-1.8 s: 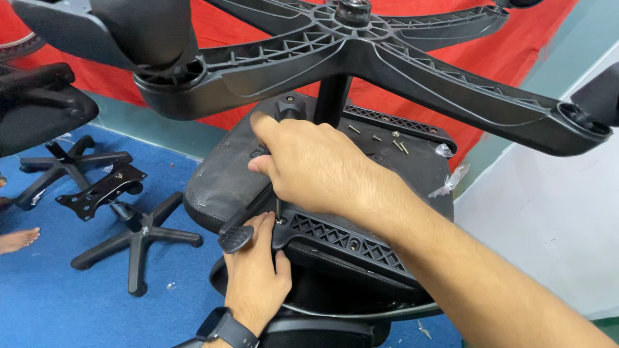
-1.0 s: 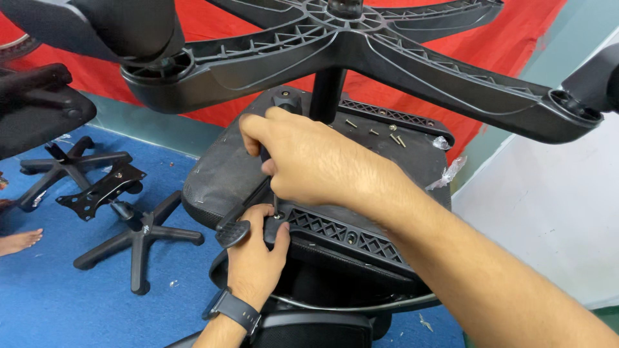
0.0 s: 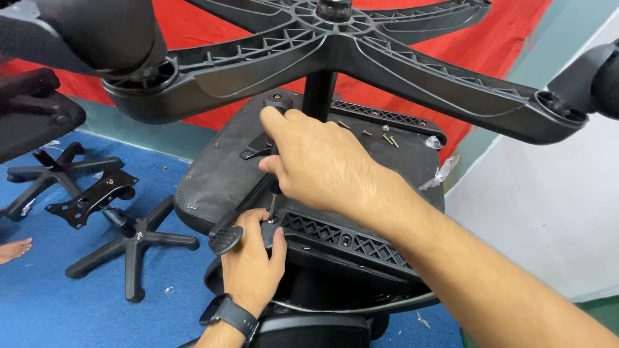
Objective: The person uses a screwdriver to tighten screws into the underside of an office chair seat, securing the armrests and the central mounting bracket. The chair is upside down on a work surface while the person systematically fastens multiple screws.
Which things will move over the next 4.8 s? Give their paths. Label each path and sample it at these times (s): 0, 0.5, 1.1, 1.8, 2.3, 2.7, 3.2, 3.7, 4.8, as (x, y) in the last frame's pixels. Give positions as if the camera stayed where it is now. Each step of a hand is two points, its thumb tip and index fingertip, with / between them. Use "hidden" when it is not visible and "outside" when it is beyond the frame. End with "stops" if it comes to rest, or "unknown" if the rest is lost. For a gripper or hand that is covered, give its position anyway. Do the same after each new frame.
black-handled screwdriver: (276, 177) (275, 176) (270, 172) (271, 165) (272, 166) (276, 168) (272, 176) (279, 173) (288, 177)
left hand: (280, 233)/(264, 214) (281, 231)/(265, 213) (280, 230)/(266, 213) (279, 231)/(266, 212) (279, 230)/(265, 213) (279, 231)/(266, 214) (280, 232)/(265, 214) (280, 231)/(259, 208) (291, 241)/(265, 208)
right hand: (265, 164)/(282, 135) (262, 164)/(276, 142) (262, 190)/(253, 165) (252, 170)/(282, 137) (260, 178)/(252, 129) (276, 165)/(264, 147) (258, 160)/(275, 132) (270, 153)/(293, 130) (271, 159)/(303, 136)

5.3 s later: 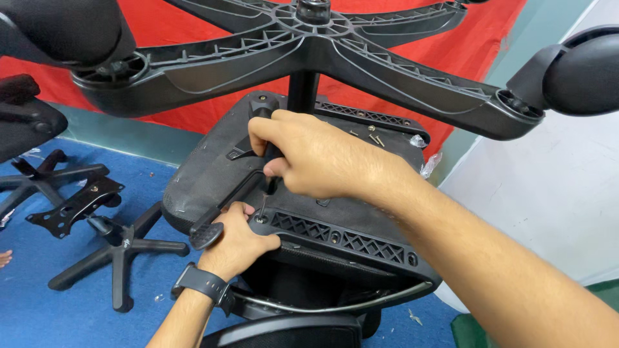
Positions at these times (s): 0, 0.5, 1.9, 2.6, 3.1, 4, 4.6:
black-handled screwdriver: (271, 172) (267, 172) (259, 169) (267, 176) (252, 172) (261, 181) (256, 179)
right hand: (268, 177)/(266, 156) (263, 185)/(264, 158) (246, 182)/(236, 143) (251, 169)/(271, 147) (253, 185)/(236, 167) (246, 171)/(267, 128) (243, 170)/(256, 134)

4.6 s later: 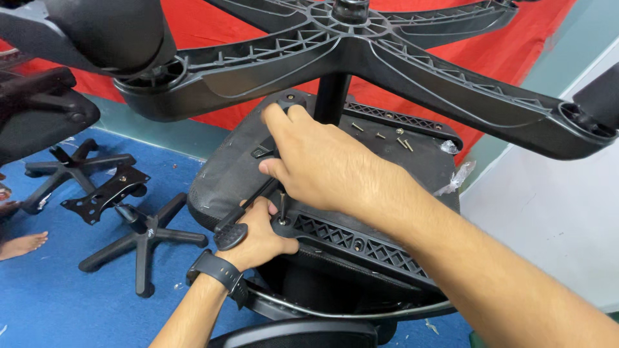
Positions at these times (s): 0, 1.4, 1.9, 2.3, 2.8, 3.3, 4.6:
left hand: (295, 247)/(269, 214) (296, 247)/(270, 215) (295, 245)/(269, 213) (295, 246)/(270, 215) (293, 246)/(270, 214) (295, 246)/(270, 213) (286, 228)/(253, 229)
right hand: (268, 168)/(283, 132) (283, 176)/(270, 166) (264, 163)/(284, 150) (275, 174)/(268, 166) (275, 177)/(271, 157) (259, 171)/(261, 158) (256, 163)/(259, 146)

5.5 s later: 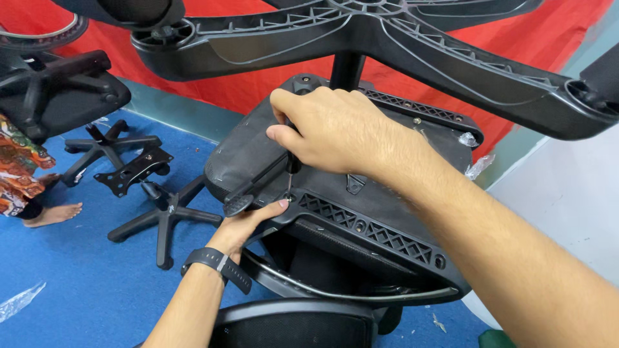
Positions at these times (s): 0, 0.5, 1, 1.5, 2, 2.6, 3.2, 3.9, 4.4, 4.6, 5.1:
black-handled screwdriver: (293, 157) (286, 157) (290, 155) (277, 149) (276, 150) (284, 146) (286, 148) (283, 149) (284, 146) (289, 148) (292, 148)
left hand: (286, 205)/(268, 186) (281, 203)/(265, 188) (277, 209)/(272, 190) (276, 208)/(273, 195) (278, 206)/(275, 199) (279, 205)/(278, 201) (279, 206)/(278, 199) (278, 206)/(278, 201) (277, 207)/(274, 198) stops
right hand: (277, 135)/(294, 125) (268, 147)/(271, 128) (269, 147)/(284, 130) (263, 135)/(266, 122) (254, 126)/(262, 115) (264, 125)/(284, 117) (266, 119)/(290, 118) (269, 117)/(274, 112) (263, 118)/(273, 109) (268, 128)/(296, 119) (272, 126)/(298, 121)

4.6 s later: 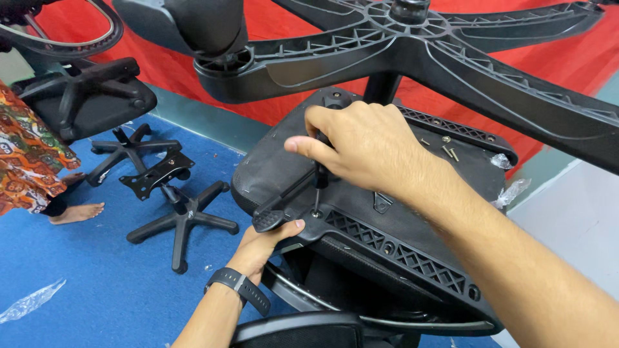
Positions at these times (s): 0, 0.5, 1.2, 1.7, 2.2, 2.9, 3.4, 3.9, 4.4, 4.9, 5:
black-handled screwdriver: (321, 170) (325, 170) (319, 170) (323, 172) (331, 173) (330, 174) (334, 173) (336, 174) (327, 174) (320, 173) (319, 172)
left hand: (302, 224)/(298, 214) (301, 226)/(295, 214) (302, 225)/(298, 217) (301, 225)/(296, 215) (301, 224)/(293, 209) (302, 222)/(295, 212) (300, 222)/(293, 206) (301, 221)/(290, 203) (303, 221)/(291, 201) (304, 219)/(298, 207) (304, 219)/(299, 206)
right hand: (303, 150)/(329, 142) (306, 149)/(331, 144) (306, 132)/(306, 120) (319, 142)/(317, 126) (328, 148)/(332, 131) (324, 149)/(330, 147) (329, 152)/(348, 145) (324, 165)/(338, 151) (310, 158)/(321, 141) (310, 148)/(313, 139) (303, 151)/(315, 142)

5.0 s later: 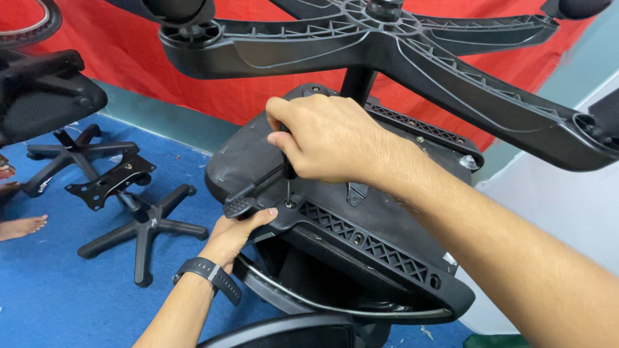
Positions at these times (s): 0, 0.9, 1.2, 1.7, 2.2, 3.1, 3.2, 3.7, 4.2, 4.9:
black-handled screwdriver: (288, 162) (286, 158) (292, 158) (297, 156) (295, 158) (303, 158) (317, 159) (414, 166) (488, 211) (429, 217)
black loop armrest with lattice bar: (343, 251) (344, 251) (343, 251) (341, 252) (342, 253) (338, 250) (336, 247) (334, 238) (318, 228) (303, 217)
silver screw: (289, 205) (285, 202) (286, 200) (286, 200) (291, 201) (302, 206) (319, 199) stops
left hand: (274, 213)/(269, 201) (274, 211)/(271, 204) (275, 211)/(269, 204) (273, 210)/(268, 198) (275, 209)/(267, 198) (273, 205)/(264, 196) (272, 203)/(260, 198) (266, 196)/(248, 206) (255, 178)/(233, 189) (298, 197)/(265, 204)
right hand: (271, 140)/(284, 131) (281, 132)/(284, 117) (269, 134)/(291, 128) (284, 129)/(298, 119) (291, 126)/(292, 107) (281, 137)/(312, 131) (310, 139)/(328, 120) (426, 144)/(431, 151) (483, 170)/(486, 172) (430, 232)/(428, 217)

